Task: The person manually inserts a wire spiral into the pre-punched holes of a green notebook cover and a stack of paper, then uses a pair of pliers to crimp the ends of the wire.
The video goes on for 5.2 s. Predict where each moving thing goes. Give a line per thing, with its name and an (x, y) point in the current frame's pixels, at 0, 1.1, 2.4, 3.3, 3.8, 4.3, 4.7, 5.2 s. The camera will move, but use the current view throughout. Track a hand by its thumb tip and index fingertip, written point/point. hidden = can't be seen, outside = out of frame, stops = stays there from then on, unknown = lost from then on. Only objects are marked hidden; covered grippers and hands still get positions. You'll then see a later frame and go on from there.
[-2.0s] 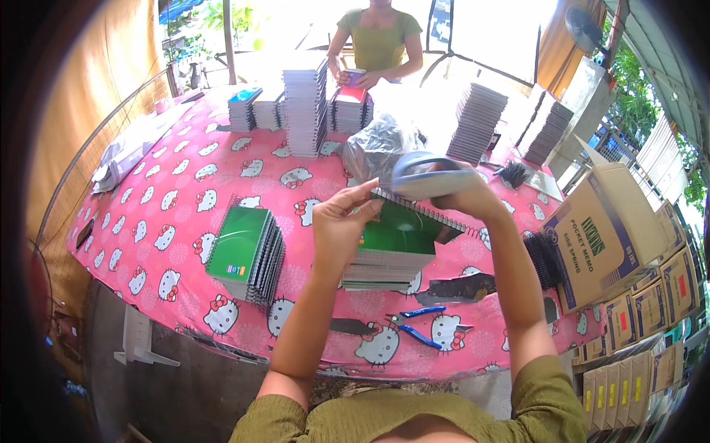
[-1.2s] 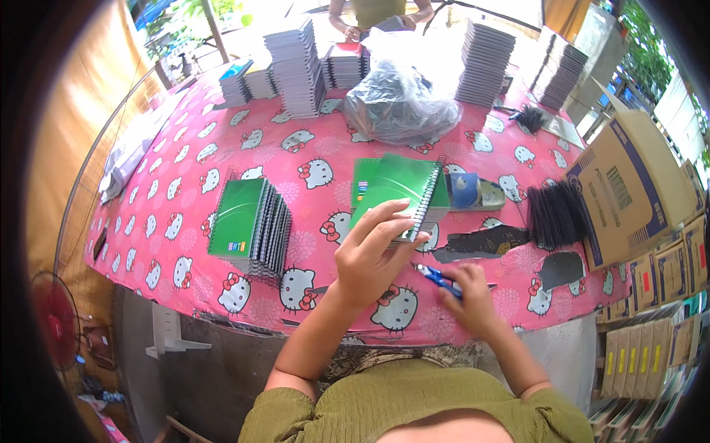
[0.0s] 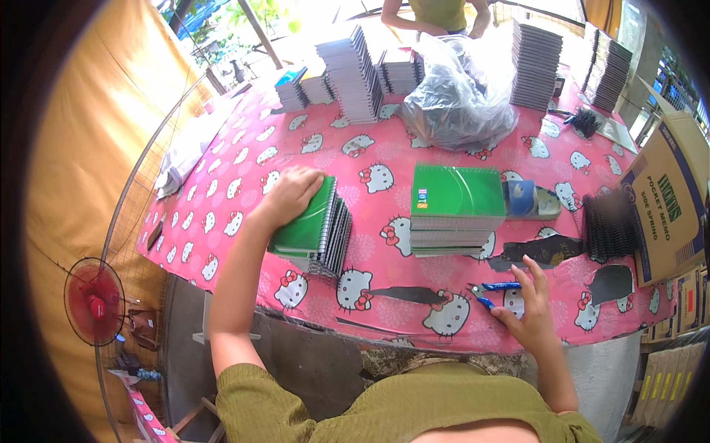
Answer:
left hand: (318, 179)/(320, 175) (522, 302)/(523, 284) (527, 307)/(533, 289) (527, 305)/(529, 284) (525, 301)/(523, 283) (519, 306)/(520, 292) (491, 292)/(490, 272) (404, 209)/(422, 207)
right hand: (493, 311)/(516, 269) (492, 290)/(552, 245) (502, 293)/(555, 254) (496, 294)/(547, 249) unknown

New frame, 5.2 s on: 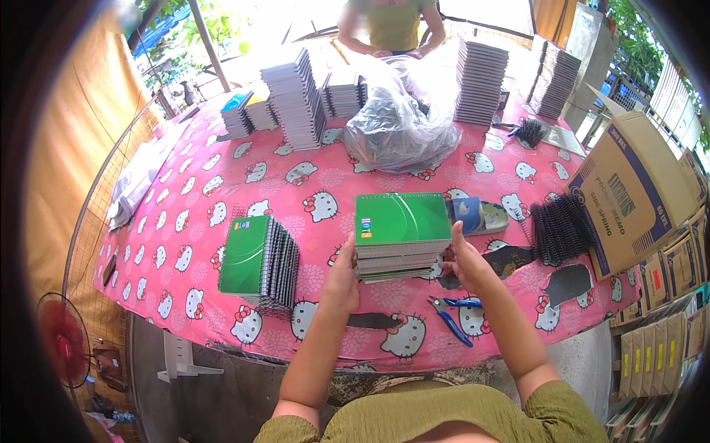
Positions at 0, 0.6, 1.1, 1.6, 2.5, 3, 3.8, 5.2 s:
blue slide sandal: (477, 217) (477, 217) (477, 217) (477, 217) (477, 217) (477, 217) (516, 195) (454, 215)
stack of unbound green notebooks: (402, 236) (386, 264) (409, 284) stops
green notebook: hidden hidden hidden (405, 241) (417, 243) (402, 251) (412, 254) (410, 252)
black wire spiral: hidden hidden hidden (502, 207) (464, 232) (460, 249) (486, 253) (424, 236)
left hand: (348, 237)/(366, 233) (331, 266)/(352, 259) (406, 223)/(406, 190) (412, 219)/(410, 207) (438, 239)/(432, 224) (428, 257)/(419, 235) (435, 256)/(415, 241) (371, 256)/(358, 234)
right hand: (453, 224)/(432, 235) (439, 255)/(419, 266) (519, 225)/(523, 221) (503, 213)/(503, 203) (461, 242)/(454, 221) (472, 234)/(477, 198) (477, 224)/(471, 202) (483, 229)/(486, 208)

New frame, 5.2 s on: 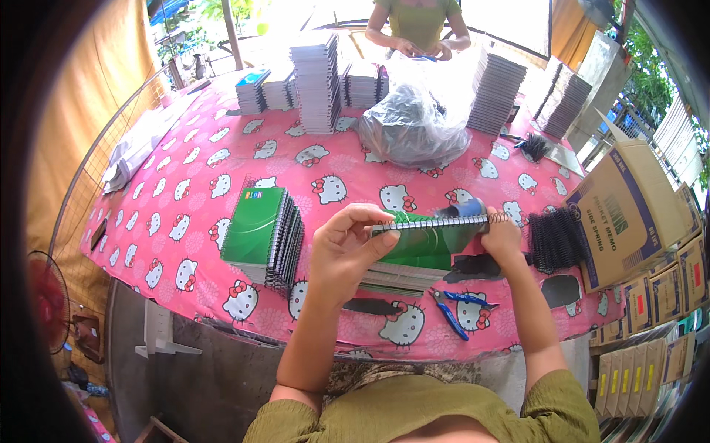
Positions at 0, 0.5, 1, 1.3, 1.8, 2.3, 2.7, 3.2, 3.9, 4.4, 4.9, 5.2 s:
blue slide sandal: (464, 210) (481, 229) (481, 229) (481, 229) (481, 229) (481, 229) (481, 229) (481, 229) (481, 229) (469, 212) (518, 208) (448, 184)
blue-handled pliers: (453, 306) (457, 307) (456, 307) (436, 311) (459, 313) stops
green notebook: (427, 236) (413, 239) (414, 242) (411, 241) (251, 225) stops
green notebook: hidden hidden hidden hidden hidden hidden (404, 238) (426, 234) (413, 241) (423, 240) (428, 238) (425, 234)
black wire spiral: (442, 223) (437, 253) (439, 251) (420, 244) (275, 227) stops
black wire spiral: hidden hidden hidden hidden hidden hidden (531, 222) (498, 232) (470, 244) (506, 252) (480, 239) (474, 219)
left hand: (392, 235)/(381, 212) (423, 285)/(418, 276) (426, 287)/(425, 284) (388, 270)/(373, 288) (210, 243)/(214, 244) (308, 212)/(302, 183) (416, 220)/(416, 212) (441, 235)/(435, 218) (443, 249)/(438, 234) (442, 245)/(435, 228) (449, 241)/(435, 193) (420, 221)/(384, 169)
right hand: (483, 231)/(489, 211) (454, 321)/(468, 295) (453, 328)/(463, 291) (452, 319)/(434, 307) (480, 293)/(492, 268) (535, 235)/(542, 232) (522, 230)/(524, 218) (485, 239)/(490, 223) (478, 240)/(478, 233) (485, 231)/(491, 211) (488, 221)/(483, 199) (465, 206)/(460, 179)

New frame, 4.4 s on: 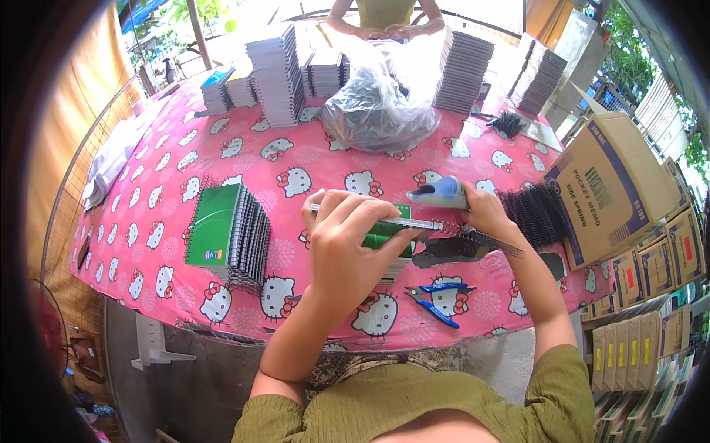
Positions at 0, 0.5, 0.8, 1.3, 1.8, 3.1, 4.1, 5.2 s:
blue slide sandal: (439, 194) (485, 187) (407, 167) (398, 164) (437, 206) stops
blue-handled pliers: (434, 298) (434, 298) (434, 298) (434, 298) (434, 298) (414, 309) (448, 297) (448, 297)
green notebook: (379, 227) (384, 225) (380, 222) (388, 222) (356, 206) (368, 234) (212, 230) (215, 223)
black wire spiral: (472, 235) (441, 223) (432, 202) (390, 203) (381, 212) (387, 241) (233, 227) (235, 226)
left hand: (402, 231)/(391, 213) (410, 226)/(389, 177) (377, 207)/(334, 157) (343, 217)/(335, 191) (383, 262)/(368, 250) (373, 272)/(362, 260) (236, 188)/(237, 180) (377, 207)/(380, 197)
right hand: (458, 212)/(463, 191) (454, 202)/(447, 180) (430, 189)/(422, 160) (426, 173)/(422, 154) (439, 282)/(455, 246) (422, 316)/(412, 299) (506, 216)/(515, 211) (450, 222)/(450, 211)

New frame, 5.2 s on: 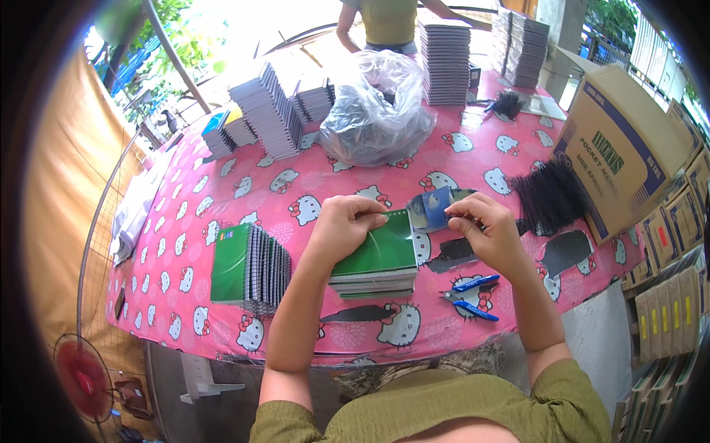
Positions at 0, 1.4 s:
black wire spiral: (472, 218) (442, 210)
right hand: (455, 222)/(453, 211) (424, 221)/(424, 204)

